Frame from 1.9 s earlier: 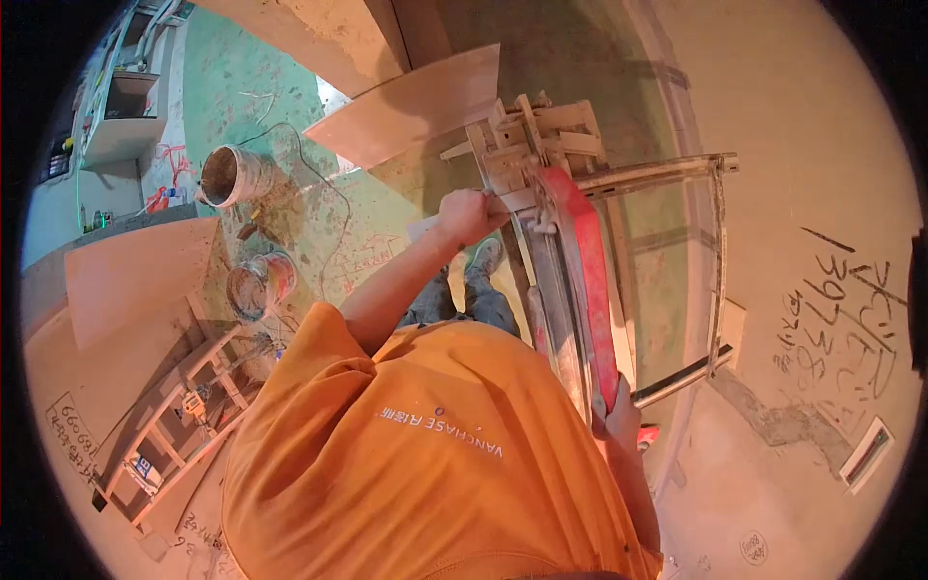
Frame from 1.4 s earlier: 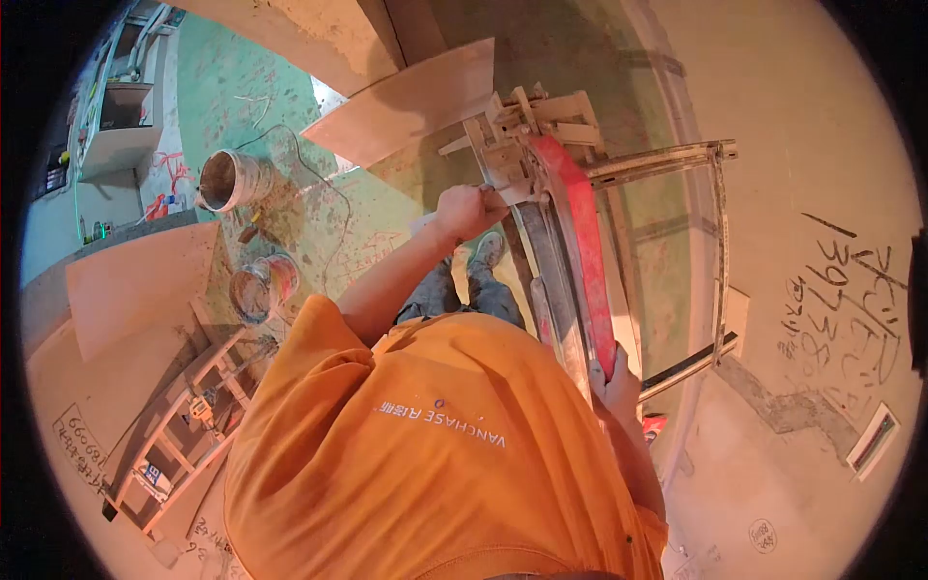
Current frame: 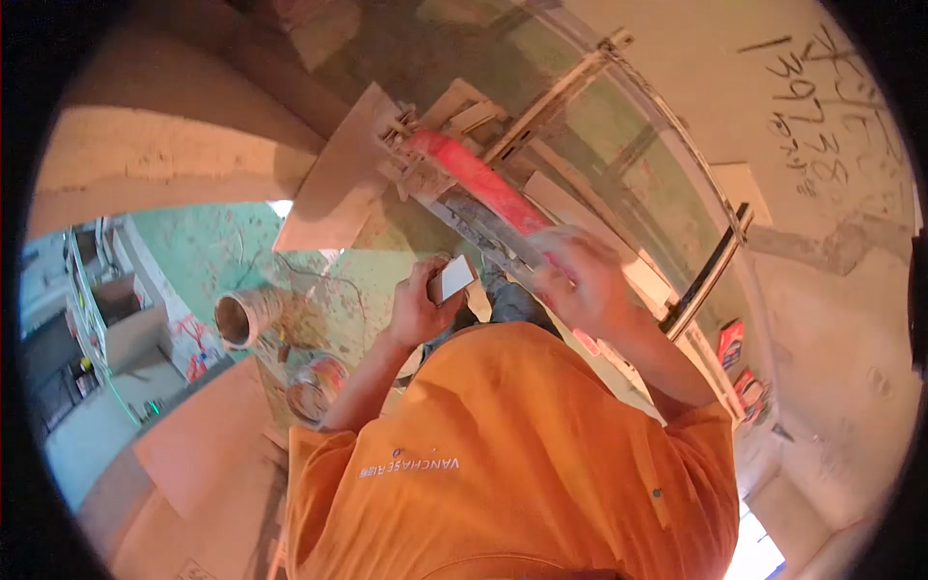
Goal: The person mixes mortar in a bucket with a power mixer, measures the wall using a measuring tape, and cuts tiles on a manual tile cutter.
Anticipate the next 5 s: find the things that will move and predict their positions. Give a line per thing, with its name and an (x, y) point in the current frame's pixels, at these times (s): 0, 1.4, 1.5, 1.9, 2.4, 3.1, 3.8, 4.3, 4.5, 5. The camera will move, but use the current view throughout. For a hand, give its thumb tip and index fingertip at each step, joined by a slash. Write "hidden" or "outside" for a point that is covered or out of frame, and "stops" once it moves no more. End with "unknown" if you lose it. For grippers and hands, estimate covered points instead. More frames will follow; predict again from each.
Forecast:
bunch of small cut tile pieces: (452, 277) (474, 98) (474, 106) (474, 113) (384, 167) (220, 316) (213, 376) (141, 340) (126, 298) (101, 208)
left hand: (464, 288)/(448, 259) (475, 103)/(467, 91) (470, 109)/(463, 97) (460, 119)/(459, 101) (471, 119)/(474, 110) (238, 336)/(232, 310) (210, 372)/(212, 371) (140, 338)/(142, 336) (124, 294)/(127, 293) (96, 208)/(102, 205)
right hand: (547, 263)/(546, 237) (665, 237)/(657, 238) (648, 246)/(641, 248) (626, 268)/(620, 274) (637, 265)/(635, 272) (489, 158)/(486, 145) (183, 321)/(187, 311) (129, 307)/(132, 302) (118, 289)/(120, 285) (103, 203)/(106, 203)

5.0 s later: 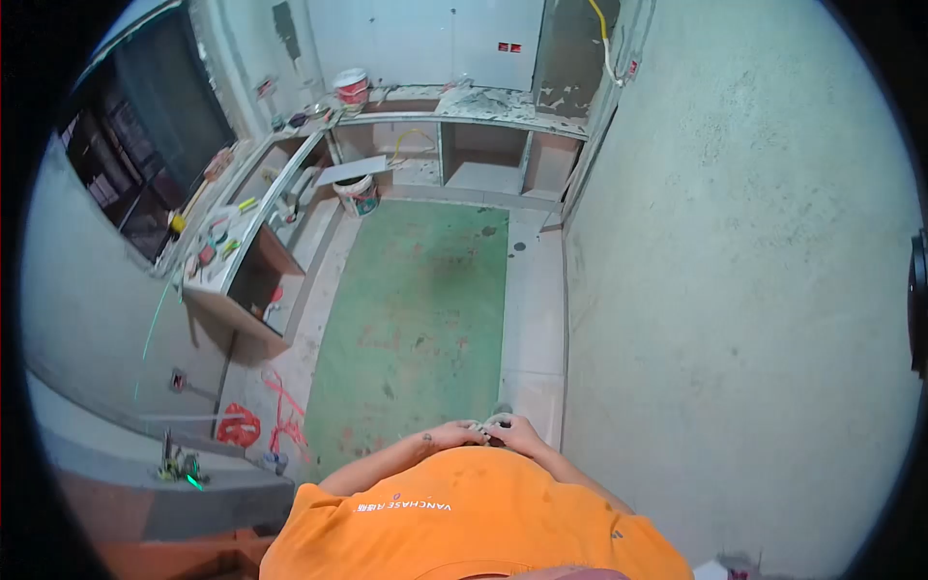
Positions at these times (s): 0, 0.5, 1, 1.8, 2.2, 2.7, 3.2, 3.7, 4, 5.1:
bunch of small cut tile pieces: (481, 431) (498, 244) (498, 169) (493, 90) (500, 89) (497, 89) (498, 93) (498, 94) (513, 96) (519, 98)
left hand: (487, 438)/(490, 435) (501, 266)/(499, 266) (499, 186)/(499, 189) (496, 100)/(495, 105) (498, 96)/(501, 102) (498, 96)/(497, 102) (498, 99)/(497, 105) (498, 101)/(497, 106) (516, 105)/(514, 107) (523, 104)/(522, 110)
right hand: (488, 427)/(486, 427) (504, 263)/(501, 266) (504, 186)/(502, 190) (495, 106)/(492, 109) (506, 100)/(502, 102) (528, 116)/(528, 119) (521, 119)/(528, 119) (525, 119)/(531, 119) (527, 119)/(534, 120) (529, 133)/(531, 139)

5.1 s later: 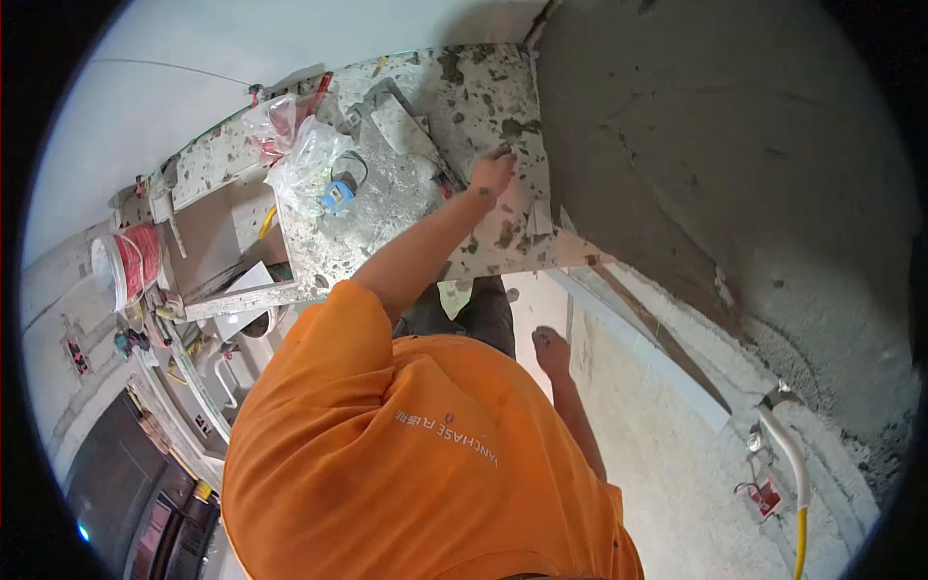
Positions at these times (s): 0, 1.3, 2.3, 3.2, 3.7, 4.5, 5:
bunch of small cut tile pieces: (500, 151) (511, 74) stops
blue tape measure with yellow blade: (338, 194) (338, 194) (335, 189) (432, 280) (536, 362) (547, 357) (582, 354)
left hand: (516, 155)/(509, 154) (478, 70)/(467, 56) (348, 211)/(344, 184) (429, 260)/(438, 269) (420, 140)/(419, 159) (400, 225)/(407, 227) (411, 236)/(415, 239)
right hand: (534, 334)/(538, 329) (537, 351)/(538, 350) (515, 323)/(518, 317) (428, 305)/(436, 263) (519, 372)/(525, 352) (546, 348)/(542, 350) (578, 343)/(574, 342)

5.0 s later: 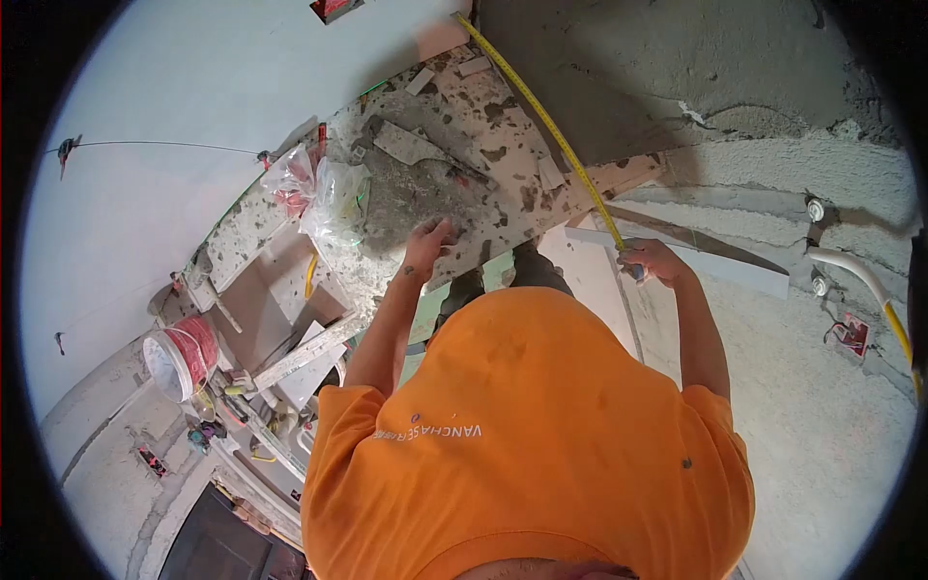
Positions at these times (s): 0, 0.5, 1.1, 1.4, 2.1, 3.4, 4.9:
blue tape measure with yellow blade: (634, 268) (637, 267) (635, 266) (636, 267) (632, 267) (463, 244) hidden
left hand: (447, 220)/(452, 224) (443, 232)/(448, 237) (448, 234)/(454, 241) (448, 235)/(453, 240) (442, 243)/(448, 245) (406, 369)/(408, 363) (603, 470)/(607, 462)
right hand: (625, 258)/(622, 260) (629, 255)/(626, 259) (627, 255)/(628, 258) (627, 256)/(629, 259) (624, 256)/(623, 260) (463, 264)/(458, 240) (476, 472)/(471, 470)

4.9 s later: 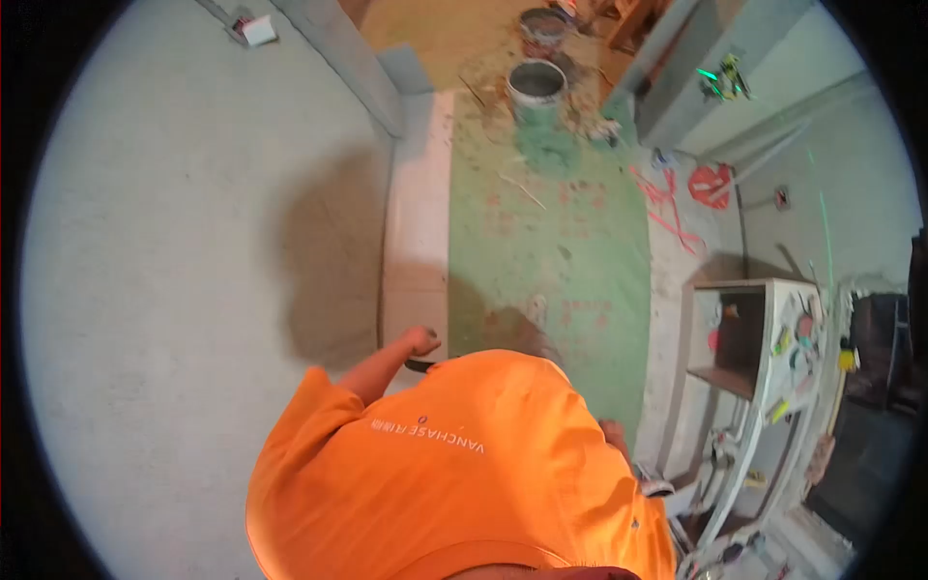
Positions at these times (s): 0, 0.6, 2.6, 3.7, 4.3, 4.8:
left hand: (442, 344)/(435, 338) (420, 256)/(413, 268) (340, 3)/(340, 8) outside (277, 5)/(273, 12) (251, 36)/(251, 42)
right hand: (598, 419)/(602, 421) (582, 140)/(583, 144) outside outside outside outside

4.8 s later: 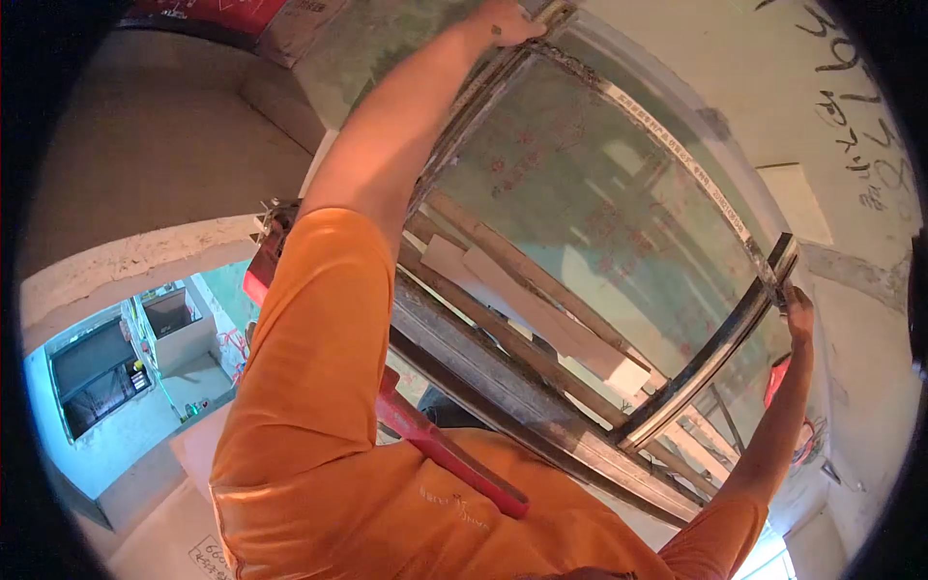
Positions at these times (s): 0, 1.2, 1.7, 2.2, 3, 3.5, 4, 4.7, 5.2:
metal guide bar of the tile cutter: (677, 149) (654, 125) (644, 139) (644, 138) (646, 142) (649, 144) (653, 151) (667, 170) (691, 197)
left hand: (539, 34)/(527, 30) (509, 41)/(526, 18) (497, 49)/(515, 33) (497, 51)/(514, 35) (495, 53)/(511, 38) (506, 58)/(519, 36) (514, 27)/(503, 36) (496, 36)/(481, 51) (589, 318)/(576, 301)
right hand: (784, 284)/(782, 290) (751, 265)/(761, 247) (745, 278)/(751, 261) (743, 280)/(750, 262) (743, 279)/(751, 262) (744, 277)/(753, 263) (743, 277)/(754, 261) (745, 295)/(763, 284) (761, 326)/(773, 313)

